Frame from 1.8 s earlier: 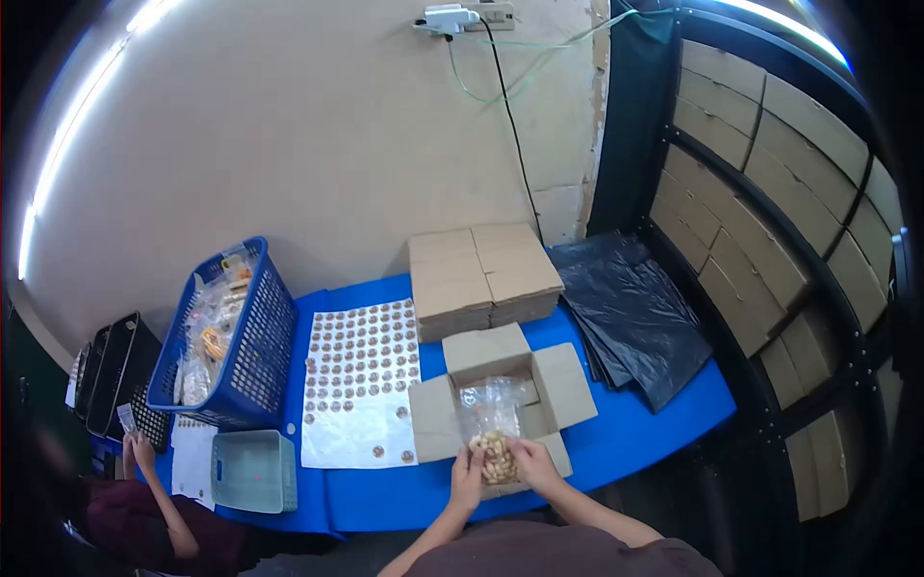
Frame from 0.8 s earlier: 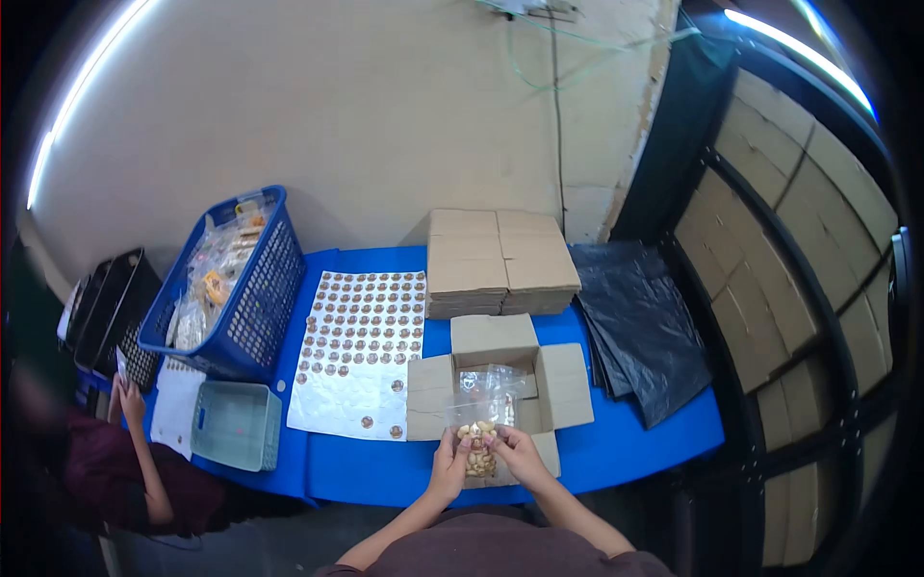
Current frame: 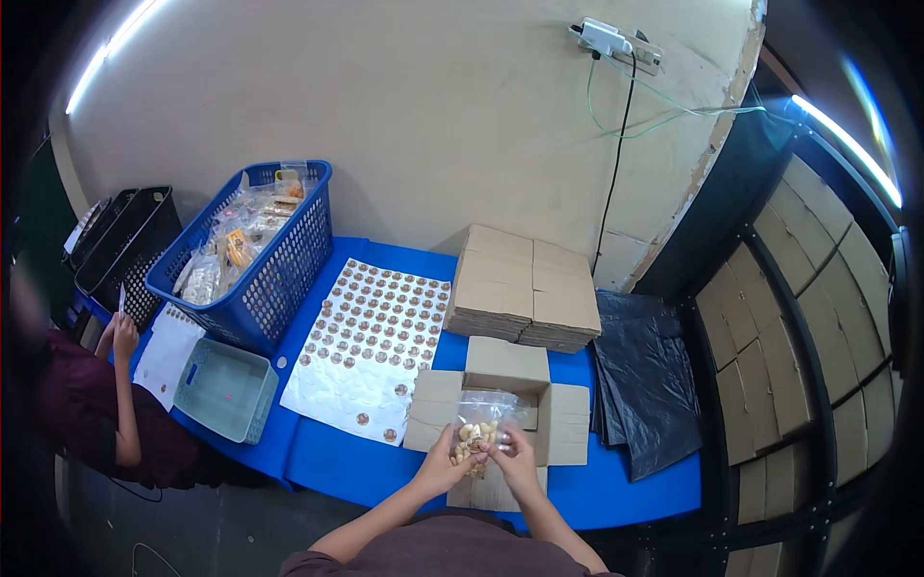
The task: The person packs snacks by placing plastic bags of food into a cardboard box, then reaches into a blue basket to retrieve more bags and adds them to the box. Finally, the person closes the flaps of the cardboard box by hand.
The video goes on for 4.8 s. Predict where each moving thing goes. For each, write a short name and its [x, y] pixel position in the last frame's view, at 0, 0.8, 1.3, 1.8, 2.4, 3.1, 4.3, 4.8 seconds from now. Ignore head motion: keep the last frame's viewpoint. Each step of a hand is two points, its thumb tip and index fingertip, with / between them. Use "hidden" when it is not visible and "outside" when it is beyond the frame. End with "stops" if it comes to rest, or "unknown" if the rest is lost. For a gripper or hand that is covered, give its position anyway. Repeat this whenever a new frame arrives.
clear bag of pale puffed snacks: [478, 436] [473, 465] [456, 470] [490, 447] [488, 443] [495, 439] [490, 454] [520, 430]
left hand: [482, 454]/[473, 432] [477, 468]/[480, 443] [450, 445]/[462, 445] [485, 478]/[484, 425] [485, 464]/[483, 451] [469, 450]/[468, 419] [479, 448]/[486, 446] [442, 431]/[447, 416]
right hand: [486, 447]/[488, 433] [487, 464]/[478, 454] [476, 473]/[462, 453] [504, 459]/[508, 424] [502, 437]/[508, 428] [520, 437]/[515, 432] [500, 449]/[494, 438] [551, 418]/[588, 404]

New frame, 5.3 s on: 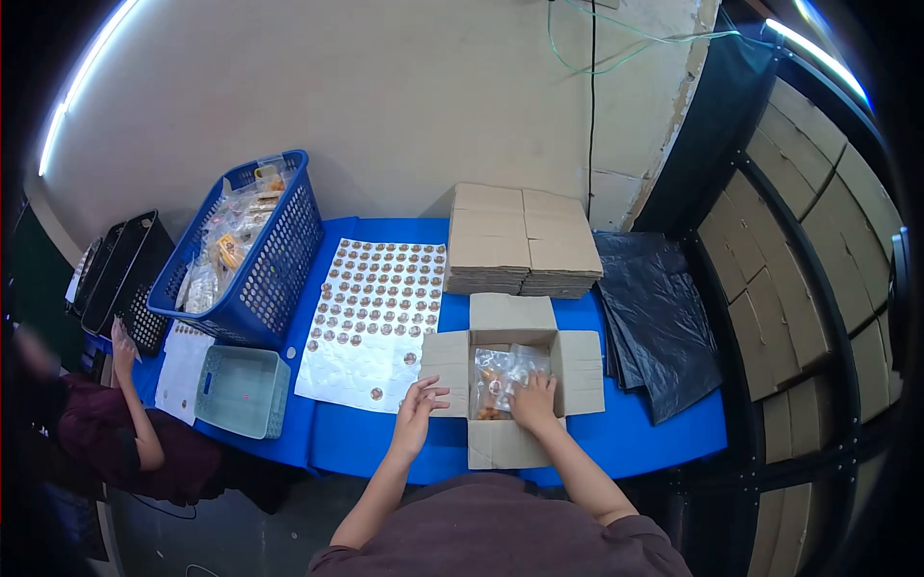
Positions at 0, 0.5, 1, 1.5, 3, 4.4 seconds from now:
left hand: [431, 394]/[437, 380] [411, 403]/[419, 393] [361, 403]/[374, 397] [313, 420]/[327, 415] [199, 294]/[205, 283] [237, 253]/[233, 254]
right hand: [510, 397]/[517, 384] [493, 395]/[502, 389] [501, 386]/[526, 380] [501, 386]/[523, 383] [489, 400]/[506, 363] [527, 387]/[523, 385]

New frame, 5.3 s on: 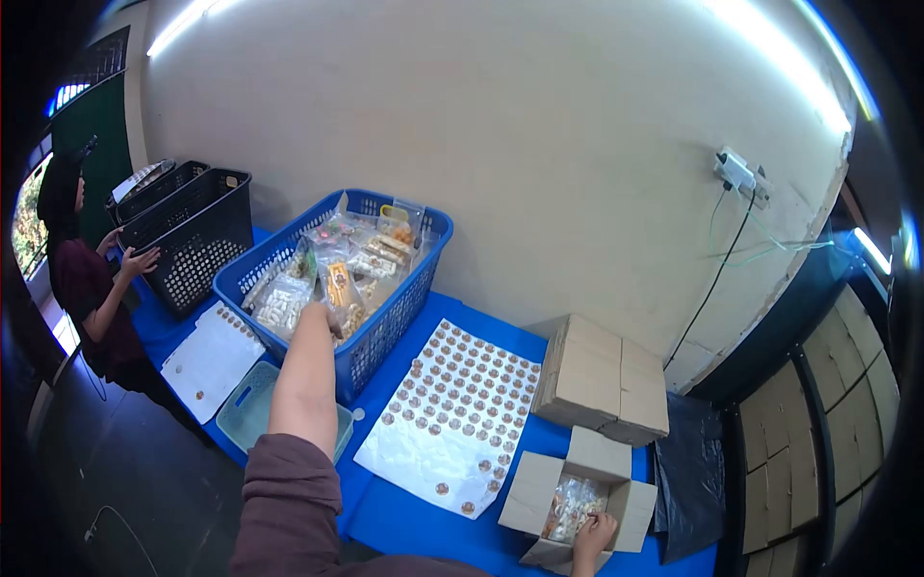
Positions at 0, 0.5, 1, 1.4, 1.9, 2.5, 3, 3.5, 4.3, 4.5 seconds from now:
clear bag of orange snack sticks: [339, 284] [340, 284] [336, 269] [428, 327] [427, 509] [551, 536] [568, 563] [573, 558] [586, 563] [593, 559]
left hand: [342, 335]/[331, 344] [329, 302]/[330, 309] [332, 266]/[326, 264] [400, 360]/[396, 354] [397, 522]/[397, 508] [531, 555]/[532, 539] [580, 576]/[565, 559] [579, 565]/[569, 556] [595, 570]/[584, 558] [596, 563]/[588, 552]
right hand: [594, 521]/[591, 519] [590, 526]/[586, 521] [590, 521]/[587, 518] [588, 523]/[585, 520] [580, 514]/[580, 509] [587, 544]/[569, 534] [580, 566]/[567, 559] [594, 565]/[578, 554] [606, 565]/[588, 561] [610, 565]/[594, 557]

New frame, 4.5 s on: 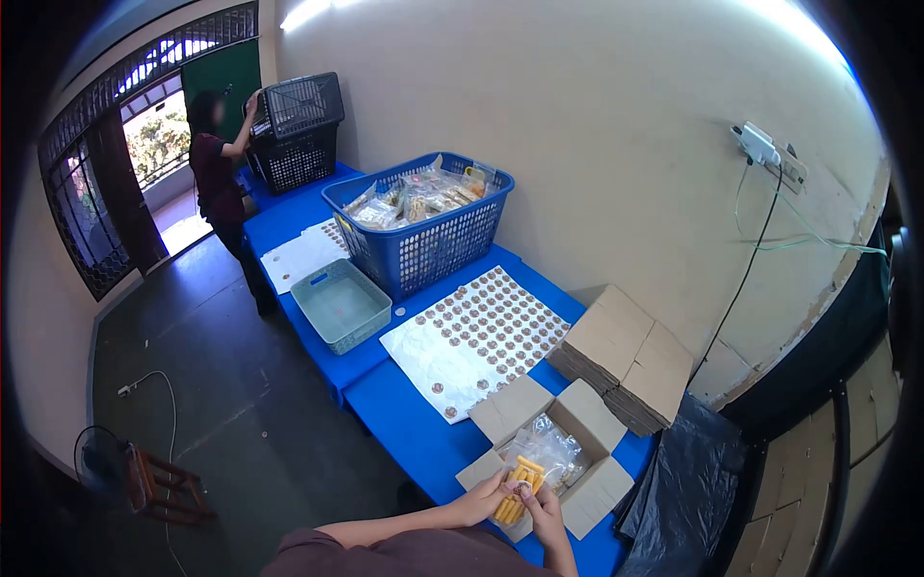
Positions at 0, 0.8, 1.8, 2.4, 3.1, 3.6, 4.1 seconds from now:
left hand: [514, 481]/[519, 476] [522, 490]/[521, 481] [523, 499]/[528, 448] [518, 491]/[533, 481] [509, 480]/[526, 458] [514, 508]/[526, 464] [511, 476]/[519, 468]
right hand: [525, 490]/[518, 479] [567, 471]/[558, 470] [531, 481]/[529, 458] [523, 489]/[528, 472] [551, 484]/[544, 466] [518, 482]/[537, 454] [526, 469]/[517, 459]

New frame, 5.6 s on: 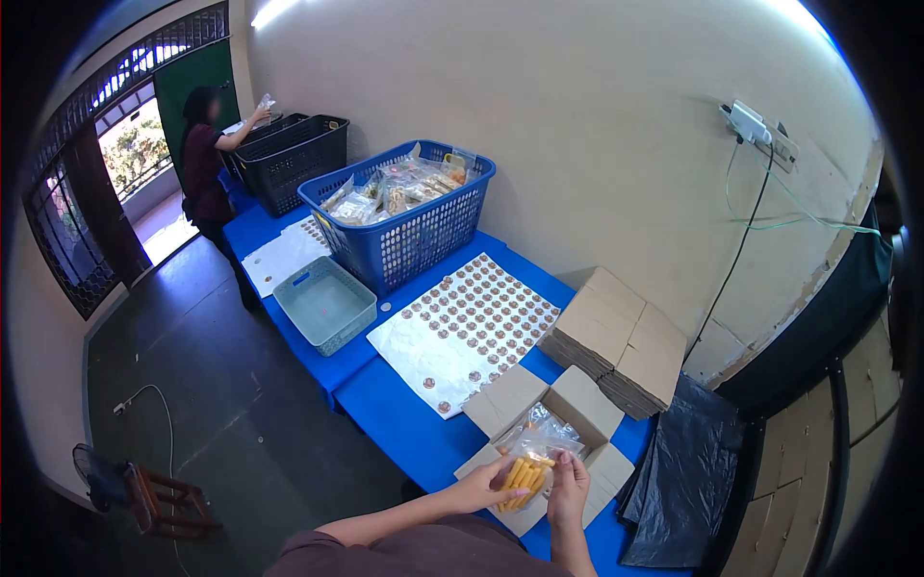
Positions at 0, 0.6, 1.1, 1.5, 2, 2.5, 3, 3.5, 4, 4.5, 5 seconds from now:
clear bag of orange snack sticks: [525, 475] [513, 468] [526, 473] [515, 465] [515, 453] [516, 467] [528, 469] [545, 476] [521, 486] [572, 442] [553, 428]
left hand: [520, 483]/[527, 464] [503, 460]/[510, 448] [523, 483]/[526, 465] [505, 463]/[514, 454] [524, 484]/[512, 443] [510, 463]/[517, 460] [515, 458]/[522, 456] [541, 500]/[541, 475] [527, 469]/[531, 465] [456, 410]/[468, 402] [396, 395]/[407, 393]
right hand: [566, 457]/[554, 451] [527, 469]/[526, 455] [537, 468]/[536, 458] [531, 469]/[527, 457] [536, 475]/[528, 456] [533, 472]/[528, 458] [557, 472]/[546, 460] [563, 472]/[564, 466] [551, 472]/[541, 471] [603, 458]/[596, 453] [561, 450]/[561, 445]

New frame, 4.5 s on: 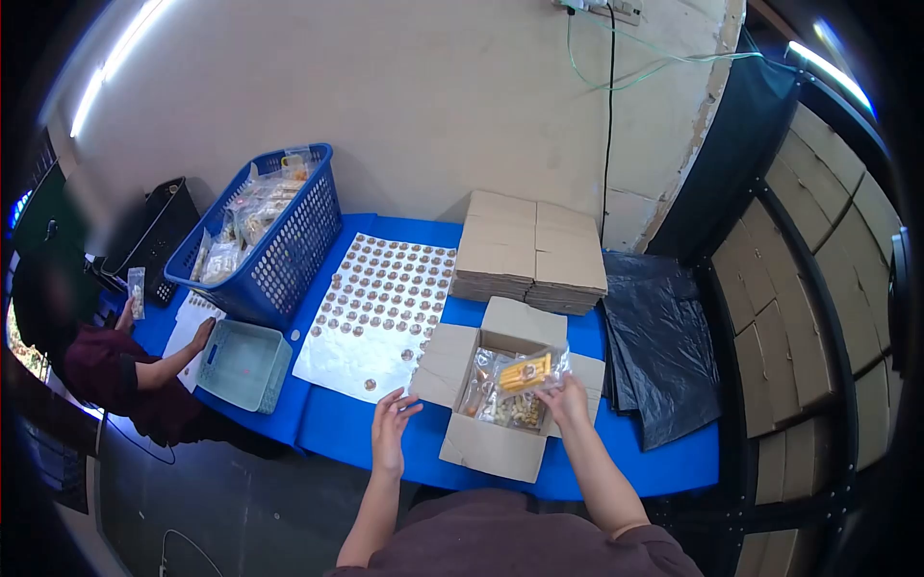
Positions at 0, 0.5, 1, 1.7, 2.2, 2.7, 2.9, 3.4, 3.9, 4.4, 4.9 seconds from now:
clear bag of orange snack sticks: [528, 372] [505, 366] stops
clear bag of pale curled snacks: [245, 254] [245, 254] [245, 254] [241, 260] [217, 234] [318, 402] [336, 389] [367, 406] [406, 412] [415, 406] [416, 405]
left hand: [398, 407]/[406, 391] [340, 422]/[348, 414] [201, 363]/[203, 354] [231, 285]/[239, 270] [194, 246]/[198, 239] [293, 405]/[316, 395] [308, 396]/[326, 387] [356, 424]/[357, 404] [390, 413]/[396, 400] [405, 406]/[412, 398] [401, 405]/[404, 389]
right hand: [567, 371]/[558, 369] [524, 380]/[522, 376] [533, 369]/[527, 367] [537, 409]/[545, 400] [530, 403]/[533, 395] [442, 390]/[438, 385] [367, 382]/[365, 384] [366, 409]/[370, 402] [401, 417]/[403, 407] [414, 409]/[410, 402] [418, 403]/[414, 398]

